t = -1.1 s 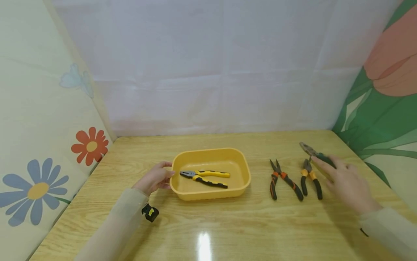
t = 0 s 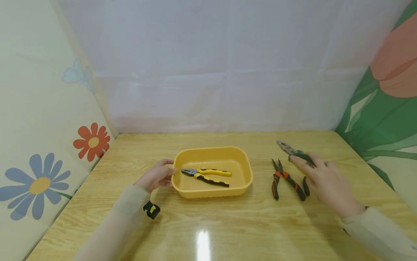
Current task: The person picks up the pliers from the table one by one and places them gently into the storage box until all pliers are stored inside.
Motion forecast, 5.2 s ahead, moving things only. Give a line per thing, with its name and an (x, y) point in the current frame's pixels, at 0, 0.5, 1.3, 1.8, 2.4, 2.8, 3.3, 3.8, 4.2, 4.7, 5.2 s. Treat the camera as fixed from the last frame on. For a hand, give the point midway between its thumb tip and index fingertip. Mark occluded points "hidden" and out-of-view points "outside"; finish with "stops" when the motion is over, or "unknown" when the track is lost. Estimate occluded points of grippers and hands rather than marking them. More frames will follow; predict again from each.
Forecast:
green-handled pliers: (297, 154) (286, 154) (274, 156) (266, 158) (258, 160) (253, 161) (246, 163) (238, 166) (231, 169) (221, 172) (215, 173)
right hand: (305, 169) (294, 170) (283, 171) (276, 172) (268, 173) (265, 174) (257, 176) (249, 178) (243, 181) (233, 183) (226, 184)

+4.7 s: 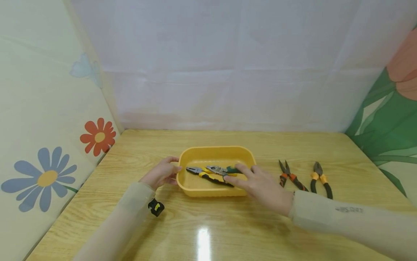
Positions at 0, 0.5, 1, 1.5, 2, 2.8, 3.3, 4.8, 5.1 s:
green-handled pliers: (227, 172) (221, 173) (214, 176) (208, 181) stops
right hand: (239, 183) (231, 185) (222, 185) (215, 184) (211, 184) (215, 187) (220, 183) (247, 169) (251, 170)

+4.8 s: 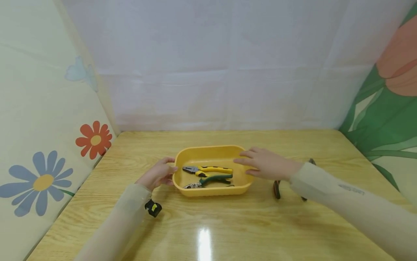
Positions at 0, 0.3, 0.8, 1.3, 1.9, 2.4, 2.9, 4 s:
right hand: (243, 168) (247, 168) (255, 168) (263, 168) (278, 171) (288, 172) (296, 171) (312, 174)

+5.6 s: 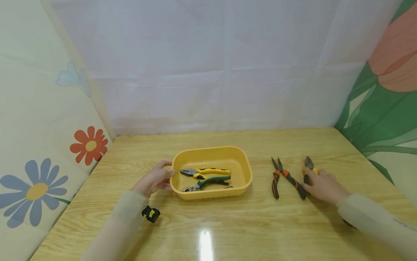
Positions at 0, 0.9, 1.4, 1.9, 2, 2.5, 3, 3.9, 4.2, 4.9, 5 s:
black and light-orange combination pliers: (313, 175) (316, 173) (316, 170) (314, 162) (312, 160) (304, 157) (297, 156) (284, 155) (279, 155) (270, 156) (268, 155)
right hand: (309, 178) (314, 174) (318, 170) (314, 166) (313, 165) (305, 164) (298, 165) (285, 164) (280, 165) (272, 165) (270, 165)

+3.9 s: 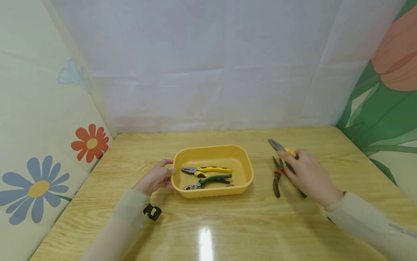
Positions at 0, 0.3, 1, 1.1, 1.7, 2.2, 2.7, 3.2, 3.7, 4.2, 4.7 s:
black and light-orange combination pliers: (285, 154) (280, 154) (271, 154) (269, 154) (259, 156) (248, 157) (242, 156) (235, 156) (228, 155) (225, 154) (220, 157)
right hand: (287, 163) (281, 164) (273, 163) (271, 164) (260, 165) (249, 166) (243, 165) (236, 165) (230, 163) (226, 163) (220, 166)

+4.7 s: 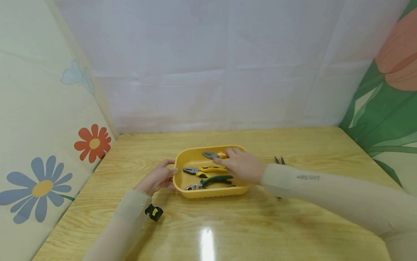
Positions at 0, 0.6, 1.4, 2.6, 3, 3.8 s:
black and light-orange combination pliers: (222, 157) (218, 157) (213, 159) (211, 163) stops
right hand: (222, 167) (217, 166) (211, 167) (209, 172) (210, 168) (225, 165)

